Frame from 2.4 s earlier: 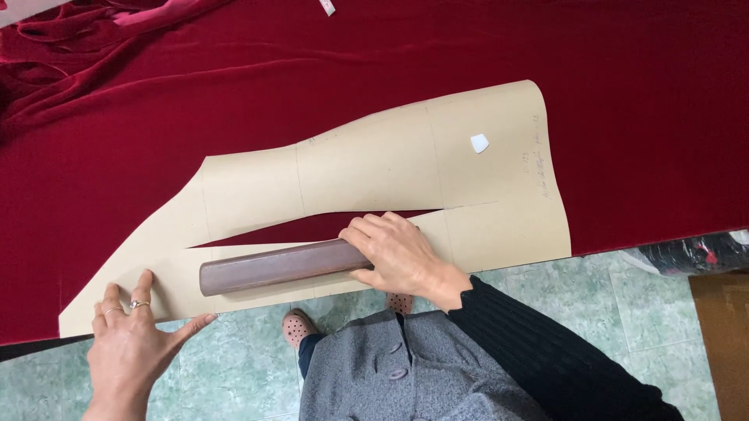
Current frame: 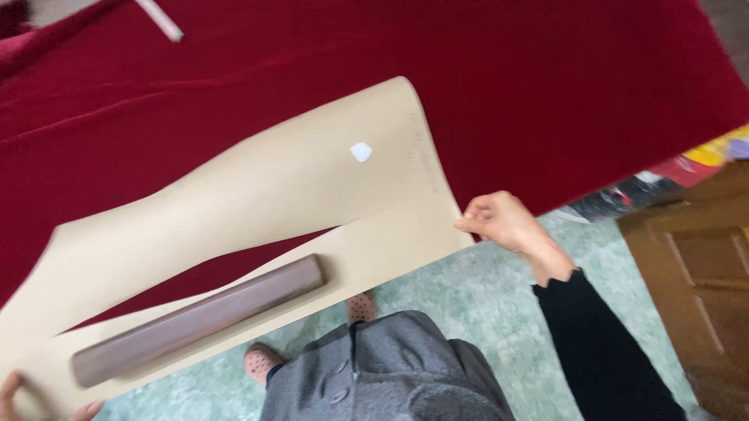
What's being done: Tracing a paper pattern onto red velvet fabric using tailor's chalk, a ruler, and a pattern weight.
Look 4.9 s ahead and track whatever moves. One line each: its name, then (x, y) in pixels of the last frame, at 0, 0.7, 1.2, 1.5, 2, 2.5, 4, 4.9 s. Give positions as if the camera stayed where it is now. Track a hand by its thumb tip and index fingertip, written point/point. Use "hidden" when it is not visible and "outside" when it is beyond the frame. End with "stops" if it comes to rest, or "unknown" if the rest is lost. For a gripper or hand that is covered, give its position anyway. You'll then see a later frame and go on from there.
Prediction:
beige paper pattern: (211, 216) (229, 220) (194, 220) (199, 220) (197, 222) (198, 223) (219, 210) (193, 227)
long brown pattern weight: (201, 320) (220, 313) (212, 316) (210, 316) (206, 320) (208, 321) (250, 295) (268, 294)
left hand: (97, 395)/(19, 371) (135, 381)/(117, 333) (156, 369)/(134, 325) (151, 366)/(133, 323) (154, 367)/(124, 331) (157, 375)/(132, 331) (30, 403)/outside outside
right hand: (454, 224)/(472, 230) (452, 230)/(469, 236) (451, 229)/(467, 232) (453, 226)/(469, 231) (452, 225)/(469, 230) (452, 225)/(467, 231) (187, 365)/(158, 320) (221, 352)/(194, 309)

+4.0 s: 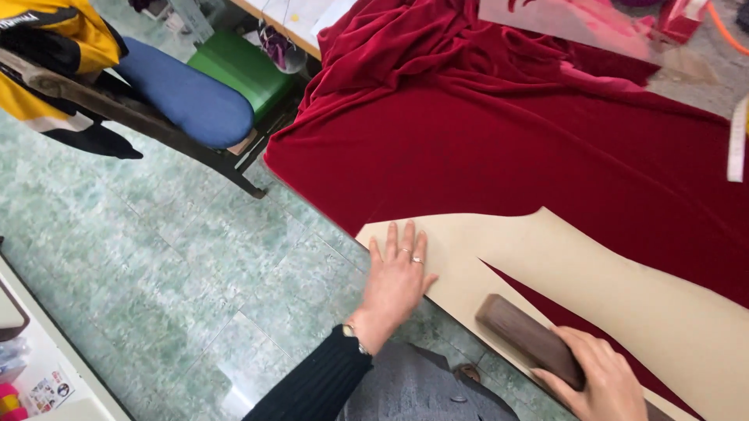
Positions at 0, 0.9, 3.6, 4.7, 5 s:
beige paper pattern: (626, 298) (627, 302) (577, 287) (593, 298) (602, 301)
long brown pattern weight: (568, 363) (578, 378) (505, 335) stops
left hand: (436, 275)/(422, 231) (379, 233)/(375, 228) (440, 301)/(458, 268) (467, 335)/(489, 303) (472, 331)/(492, 299)
right hand: (535, 375)/(552, 329) (537, 383)/(558, 341) outside outside outside

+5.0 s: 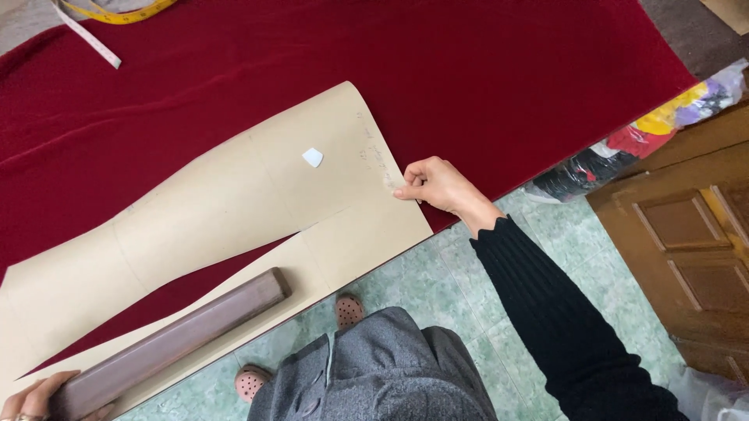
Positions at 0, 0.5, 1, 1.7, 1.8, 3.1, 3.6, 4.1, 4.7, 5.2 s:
beige paper pattern: (158, 246) (159, 244) (156, 241) (161, 250) (161, 250) (198, 238) (225, 215) (251, 210) stops
long brown pattern weight: (172, 346) (172, 344) (171, 345) (203, 337) (203, 334) (245, 300) hidden hidden (202, 349) (202, 349)
white tailor's chalk: (312, 157) (312, 157) (312, 157) (312, 157) (312, 157) (312, 157) (312, 157) (312, 157) (312, 157) (313, 174)
left hand: (109, 405)/(72, 372) (114, 409)/(77, 370) (114, 409)/(76, 371) (92, 413)/(50, 387) (65, 418)/(40, 394) outside outside outside outside outside
right hand: (394, 194)/(419, 194) (395, 195)/(417, 194) (395, 195)/(417, 194) (328, 233)/(326, 211) (286, 275)/(273, 246) (212, 303)/(205, 289) unknown

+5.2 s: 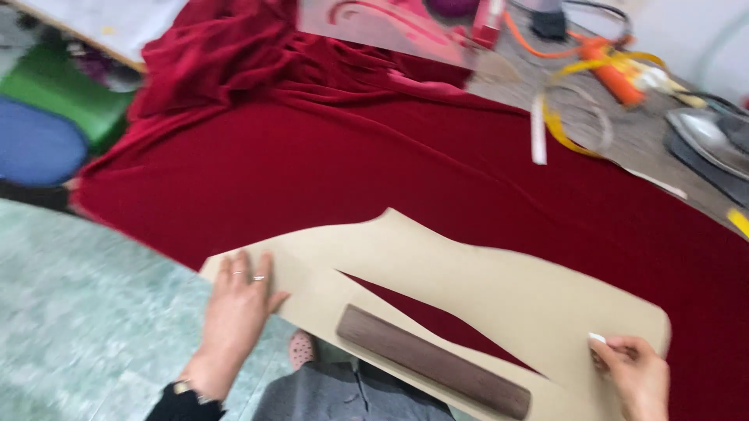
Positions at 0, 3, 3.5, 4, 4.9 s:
white tailor's chalk: (597, 339) (468, 161) stops
yellow ruler: (738, 222) outside outside outside (458, 285)
right hand: (590, 337)/(602, 342) outside unknown

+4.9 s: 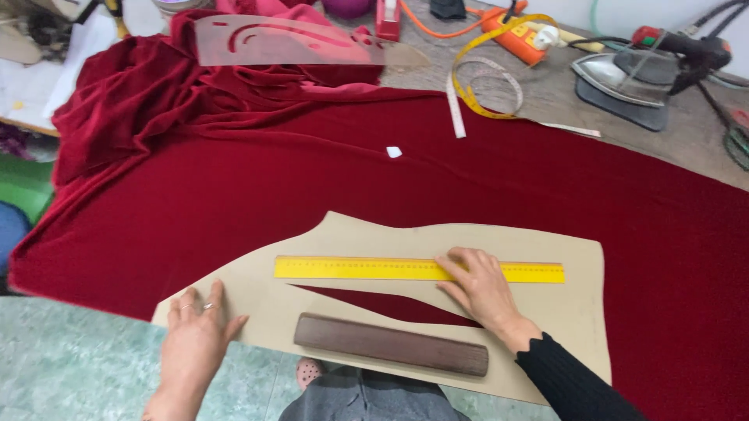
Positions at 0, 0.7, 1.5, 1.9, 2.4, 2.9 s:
white tailor's chalk: (394, 151) (394, 151) (394, 151) (399, 157) (417, 145) (271, 197)
yellow ruler: (419, 270) (426, 265) (444, 252) stops
right hand: (437, 285)/(437, 260) (472, 277)/(465, 261) (426, 244)/(419, 238) (396, 159)/(401, 156) (408, 151)/(416, 146) (254, 204)/(251, 194)

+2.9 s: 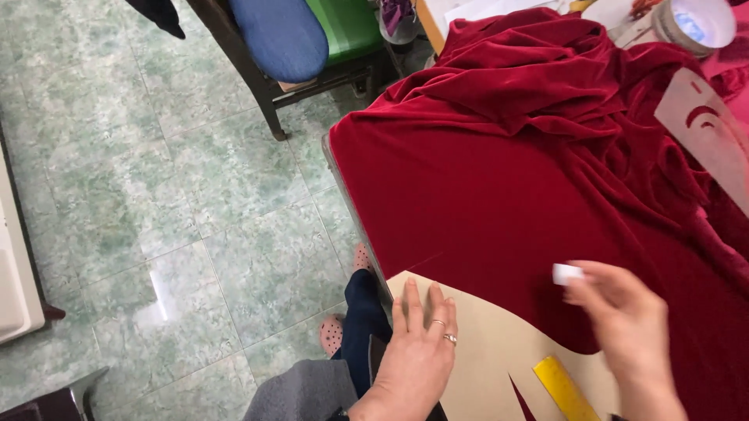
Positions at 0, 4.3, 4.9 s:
beige paper pattern: (573, 403) outside outside
white tailor's chalk: (566, 275) (420, 211) (420, 211)
left hand: (442, 342)/(450, 300) outside outside

